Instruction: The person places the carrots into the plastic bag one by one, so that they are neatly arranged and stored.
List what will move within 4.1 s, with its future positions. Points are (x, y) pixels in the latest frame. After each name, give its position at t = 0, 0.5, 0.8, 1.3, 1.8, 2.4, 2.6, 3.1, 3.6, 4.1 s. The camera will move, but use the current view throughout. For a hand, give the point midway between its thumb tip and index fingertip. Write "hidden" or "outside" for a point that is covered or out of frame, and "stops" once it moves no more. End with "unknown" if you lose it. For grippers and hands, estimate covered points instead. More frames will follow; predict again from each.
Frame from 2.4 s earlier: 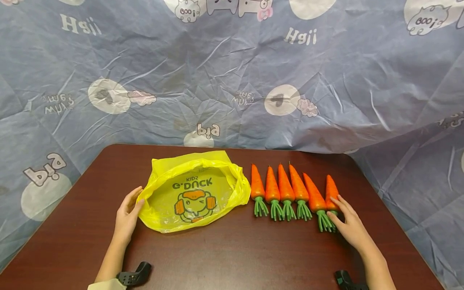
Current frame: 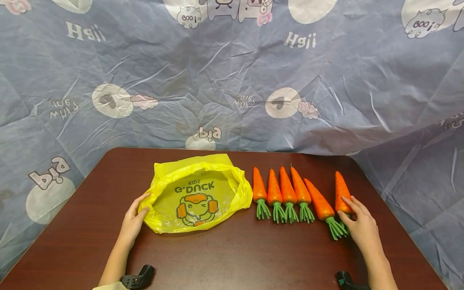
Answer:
orange toy carrot: (343, 196) (342, 201) (345, 196) (330, 193) (304, 194) (269, 201) (257, 203) (219, 211) (194, 208) (177, 199)
right hand: (346, 205) (346, 210) (348, 206) (334, 205) (309, 207) (276, 216) (264, 219) (224, 225) (200, 219) (179, 206)

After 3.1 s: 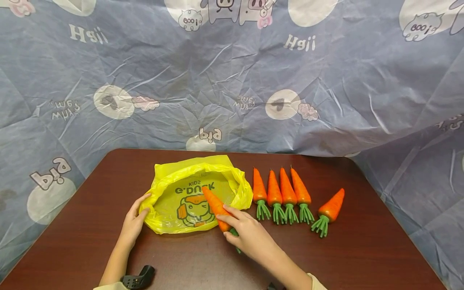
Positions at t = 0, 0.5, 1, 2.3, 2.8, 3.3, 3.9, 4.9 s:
orange toy carrot: (219, 211) (195, 208) (178, 199) (166, 197) (164, 198) (167, 198) stops
right hand: (225, 225) (200, 220) (180, 207) (168, 196) (167, 200) (176, 201) (198, 195) (236, 191)

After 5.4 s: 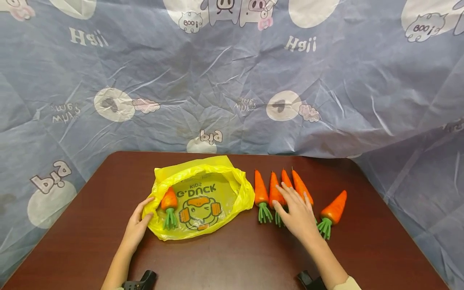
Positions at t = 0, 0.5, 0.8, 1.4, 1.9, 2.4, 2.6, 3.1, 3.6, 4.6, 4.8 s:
orange toy carrot: (335, 209) (335, 209) (335, 209) (335, 209) (334, 207) (334, 207) (334, 207) (335, 205) (329, 201) (281, 204) (270, 206)
right hand: (279, 195) (301, 193) (309, 193) (322, 199) (329, 205) (330, 208) (331, 209) (332, 207) (327, 203) (281, 211) (270, 214)

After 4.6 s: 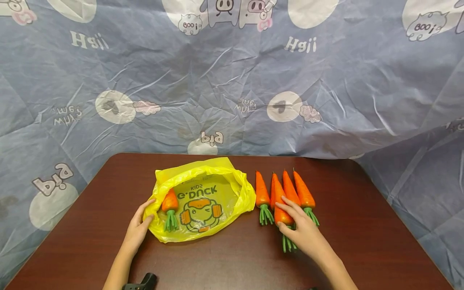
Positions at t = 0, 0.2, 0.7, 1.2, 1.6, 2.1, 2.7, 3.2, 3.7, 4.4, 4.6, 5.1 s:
orange toy carrot: (281, 205) (270, 208) (246, 211) (226, 212) (211, 211) (194, 205) (188, 196) (184, 196) stops
right hand: (282, 213) (271, 216) (246, 220) (228, 220) (212, 217) (195, 209) (189, 204) (184, 201) (180, 200) (179, 199) (179, 199) (184, 194)

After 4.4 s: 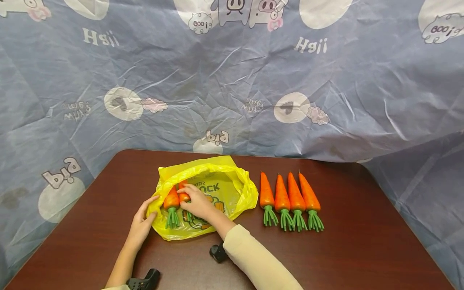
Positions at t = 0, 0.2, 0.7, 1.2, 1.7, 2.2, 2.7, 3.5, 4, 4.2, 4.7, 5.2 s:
right hand: (184, 197) (184, 196) (189, 192) (211, 186) (236, 187) (263, 191) (299, 193) (316, 197) (314, 199) (314, 200) (321, 202) (322, 196)

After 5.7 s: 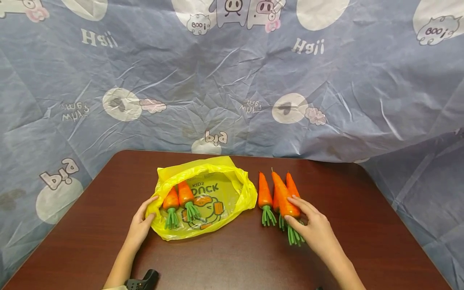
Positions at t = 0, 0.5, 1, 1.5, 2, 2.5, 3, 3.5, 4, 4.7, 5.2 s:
orange toy carrot: (286, 200) (247, 216) (223, 217) (215, 210) (207, 197) (201, 190) (197, 188) stops
right hand: (291, 207) (253, 225) (228, 225) (220, 217) (211, 202) (203, 192) (199, 190) (198, 189) (197, 190) (210, 184) (232, 184)

